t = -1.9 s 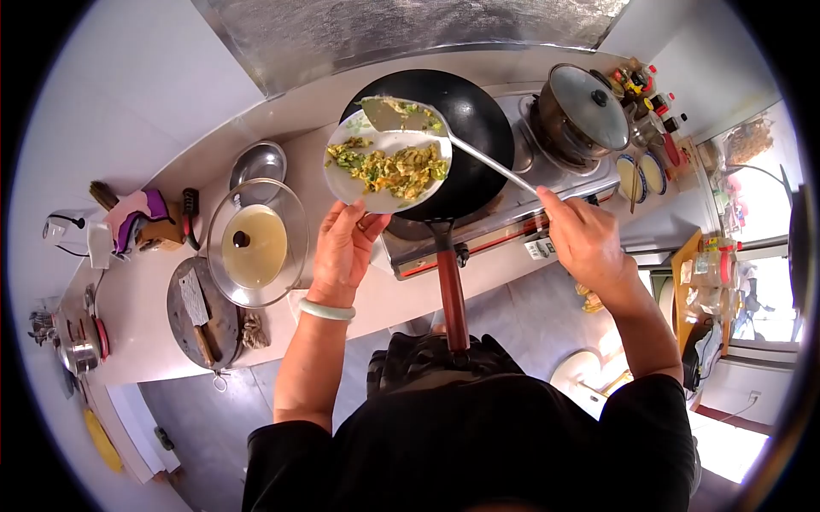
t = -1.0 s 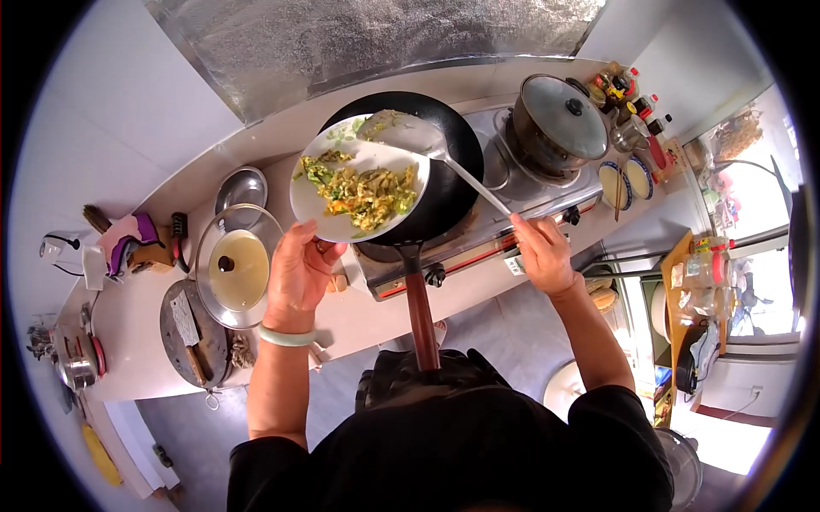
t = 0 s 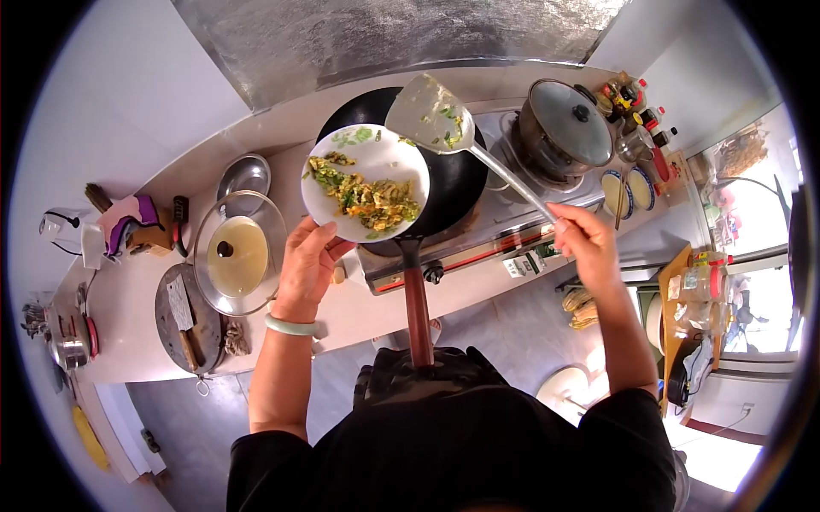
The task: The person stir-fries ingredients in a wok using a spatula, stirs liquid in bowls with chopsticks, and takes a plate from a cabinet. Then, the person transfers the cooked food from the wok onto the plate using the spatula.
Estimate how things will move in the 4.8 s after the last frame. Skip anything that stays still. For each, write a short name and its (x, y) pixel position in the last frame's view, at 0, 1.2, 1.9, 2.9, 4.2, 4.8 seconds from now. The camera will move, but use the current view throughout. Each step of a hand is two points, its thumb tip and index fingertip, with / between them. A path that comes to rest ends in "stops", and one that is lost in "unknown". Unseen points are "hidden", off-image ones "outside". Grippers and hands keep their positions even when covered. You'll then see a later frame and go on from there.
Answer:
white plate with green leaf pattern: (365, 183) (344, 186) (346, 200) (344, 205) (380, 190) (346, 201)
long-handled metal spatula: (473, 146) (483, 163) (460, 186) (481, 178) (414, 148) (454, 132)
left hand: (329, 224)/(341, 209) (315, 233)/(321, 214) (315, 243)/(325, 225) (315, 249)/(326, 232) (362, 230)/(364, 210) (320, 243)/(331, 226)
right hand: (559, 225)/(548, 206) (565, 190)/(555, 187) (539, 246)/(523, 258) (572, 217)/(571, 212) (471, 132)/(473, 132) (538, 131)/(529, 120)

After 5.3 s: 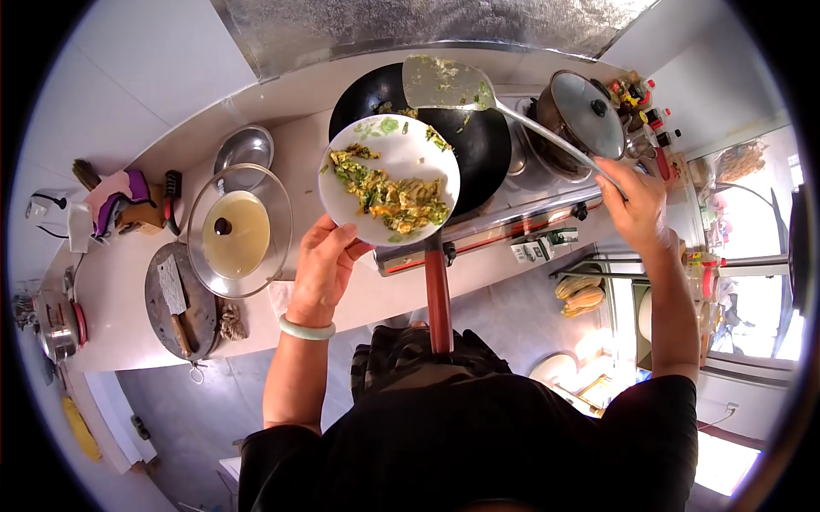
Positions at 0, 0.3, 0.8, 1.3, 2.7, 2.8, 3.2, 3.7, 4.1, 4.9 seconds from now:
white plate with green leaf pattern: (389, 179) (396, 181) (395, 176) (295, 210) (293, 218) (296, 214) (346, 177) (381, 174) (305, 211) (287, 229)
long-handled metal spatula: (496, 105) (501, 123) (497, 145) (518, 114) (425, 142) (431, 144) (467, 124) (482, 138) (501, 132) (424, 142)
left hand: (349, 224)/(359, 206) (354, 227)/(364, 207) (364, 223)/(373, 205) (273, 269)/(274, 249) (269, 275)/(270, 254) (270, 268)/(274, 248) (314, 225)/(322, 205) (347, 219)/(355, 203) (276, 268)/(278, 247) (266, 279)/(270, 261)
right hand: (603, 176)/(602, 160) (600, 193)/(599, 177) (593, 213)/(591, 196) (569, 118)/(565, 107) (489, 162)/(487, 162) (497, 166)/(496, 165) (566, 177)/(561, 160) (597, 196)/(591, 178) (566, 144)/(563, 139) (490, 131)/(488, 131)

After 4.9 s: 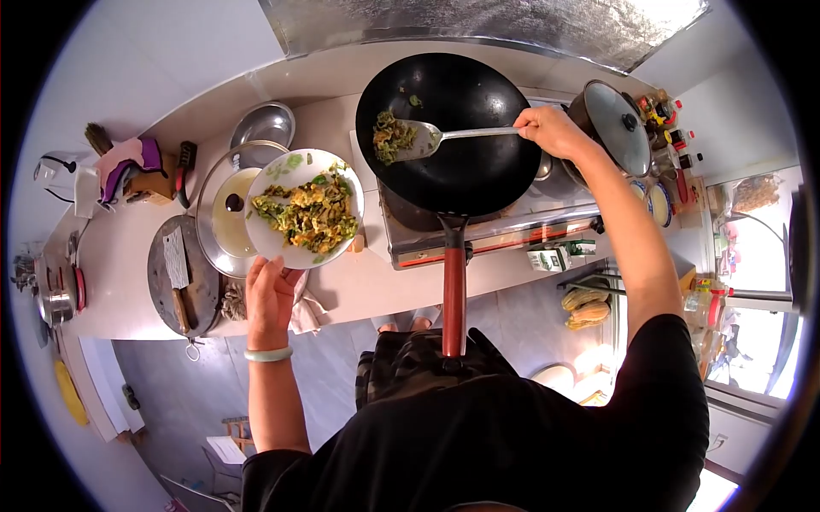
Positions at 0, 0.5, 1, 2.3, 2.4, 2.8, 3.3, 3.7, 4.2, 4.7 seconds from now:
white plate with green leaf pattern: (304, 209) (323, 195) (333, 200) (324, 211) (326, 211) (331, 216) (331, 215) (334, 209) (331, 208) (305, 237)
long-handled metal spatula: (452, 134) (436, 121) (427, 111) (500, 75) (481, 71) (445, 109) (501, 127) (446, 120) (427, 118) (358, 177)
left hand: (276, 258)/(282, 240) (295, 232)/(306, 219) (304, 234)/(316, 223) (299, 253)/(305, 235) (301, 254)/(307, 236) (307, 259)/(313, 242) (306, 257)/(313, 242) (308, 250)/(316, 234) (304, 247)/(313, 234) (275, 281)/(282, 263)
right hand: (521, 131)/(519, 131) (504, 81)/(504, 78) (509, 70)/(510, 65) (561, 69)/(561, 66) (541, 62)/(542, 60) (519, 78)/(511, 75) (559, 100)/(557, 96) (508, 85)/(507, 80) (513, 66)/(516, 62) (502, 171)/(501, 158)

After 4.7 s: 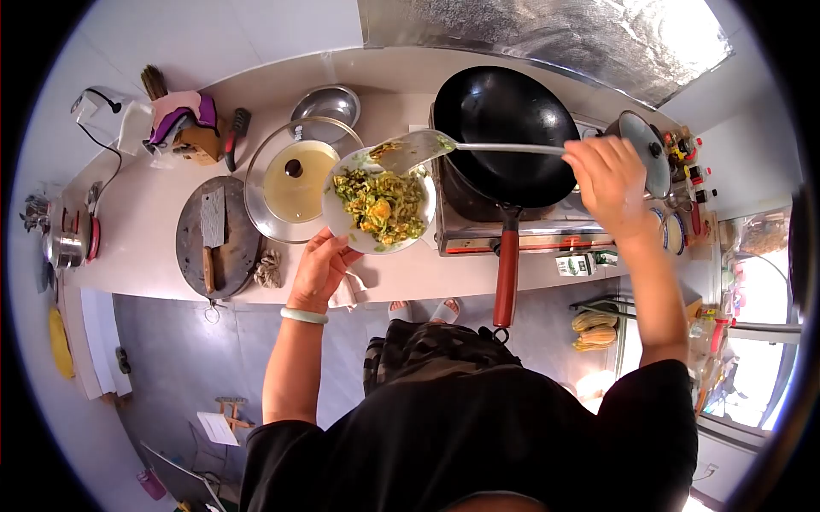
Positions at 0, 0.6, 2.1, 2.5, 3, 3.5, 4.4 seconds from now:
white plate with green leaf pattern: (379, 201) (511, 165) (557, 169) (549, 169) (555, 172) (553, 173) (473, 181)
long-handled metal spatula: (460, 146) (581, 187) (596, 152) (599, 146) (621, 154) (631, 154) (630, 117)
left hand: (343, 237)/(351, 223) (455, 193)/(466, 183) (526, 206)/(527, 189) (517, 206)/(519, 187) (530, 208)/(530, 189) (531, 209)/(532, 193) (442, 232)/(441, 210)
right hand: (572, 159)/(575, 147) (621, 259)/(628, 259) (618, 220)/(623, 219) (624, 220)/(623, 220) (672, 199)/(670, 193) (671, 176)/(662, 167) (652, 199)/(654, 182)

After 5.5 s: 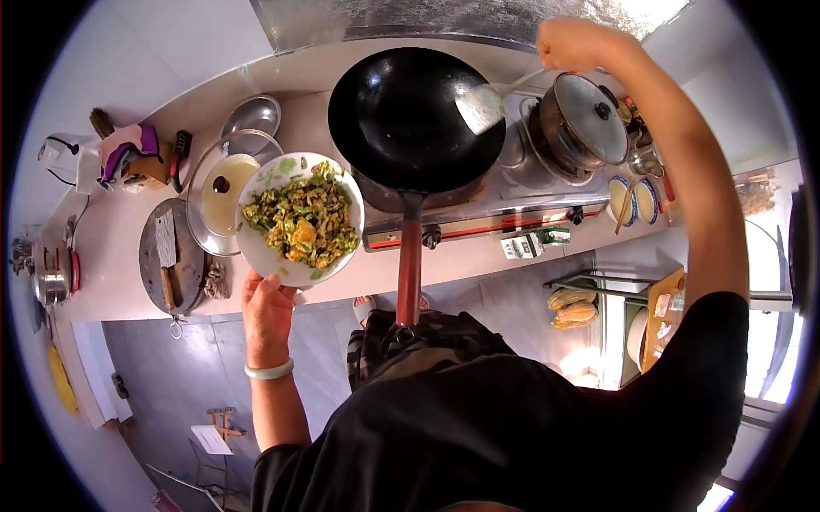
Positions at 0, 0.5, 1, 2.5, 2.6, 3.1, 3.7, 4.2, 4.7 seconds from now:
white plate with green leaf pattern: (299, 219) (295, 215) (308, 210) (299, 206) (302, 204) (290, 219) (256, 321) (224, 366) (185, 375)
long-handled metal spatula: (507, 88) (453, 105) (439, 90) (394, 174) (399, 175) (456, 127) (440, 136) (447, 138) (447, 138)
left hand: (273, 274)/(276, 252) (277, 265)/(277, 247) (288, 256)/(292, 240) (266, 256)/(275, 234) (268, 257)/(276, 234) (267, 275)/(268, 254) (266, 369)/(260, 355) (241, 406)/(234, 390) (198, 406)/(196, 396)
right hand: (551, 63)/(557, 64) (492, 73)/(503, 75) (473, 57)/(478, 54) (476, 206)/(486, 198) (480, 208)/(489, 200) (518, 185)/(515, 181) (489, 158)/(483, 157) (524, 170)/(530, 154) (498, 263)/(500, 232)

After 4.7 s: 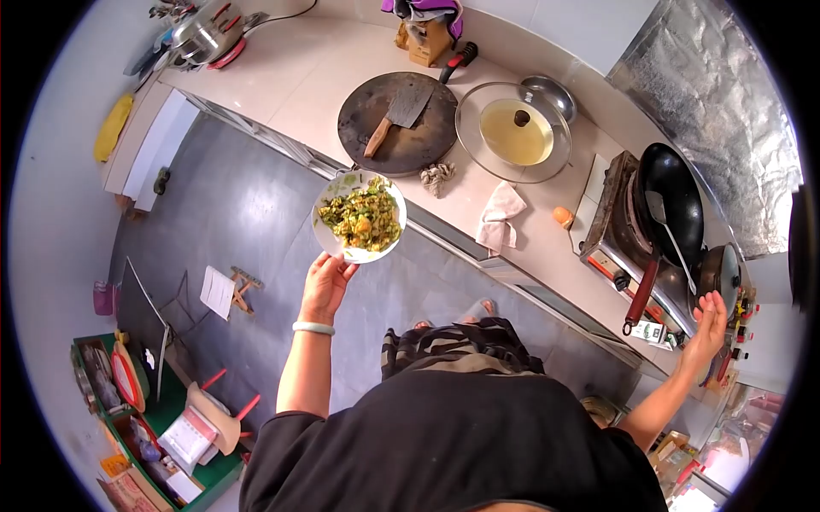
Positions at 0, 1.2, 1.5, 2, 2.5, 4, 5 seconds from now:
white plate with green leaf pattern: (359, 216) (347, 107) (310, 122) (343, 105) (408, 132) stops
cleaver with wooden handle: (401, 114) (401, 118) (406, 121) (387, 104) stops
left hand: (338, 254)/(344, 244) (319, 133)/(325, 128) (285, 150)/(292, 143) (313, 131)/(321, 123) (382, 148)/(390, 144) (370, 264)/(368, 256) (509, 232)/(518, 226)
right hand: (713, 302)/(714, 291) (371, 156)/(385, 136) (366, 146)/(374, 136) (361, 141)/(367, 133) (437, 253)/(436, 250) (570, 170)/(570, 166) (569, 257)/(569, 254)

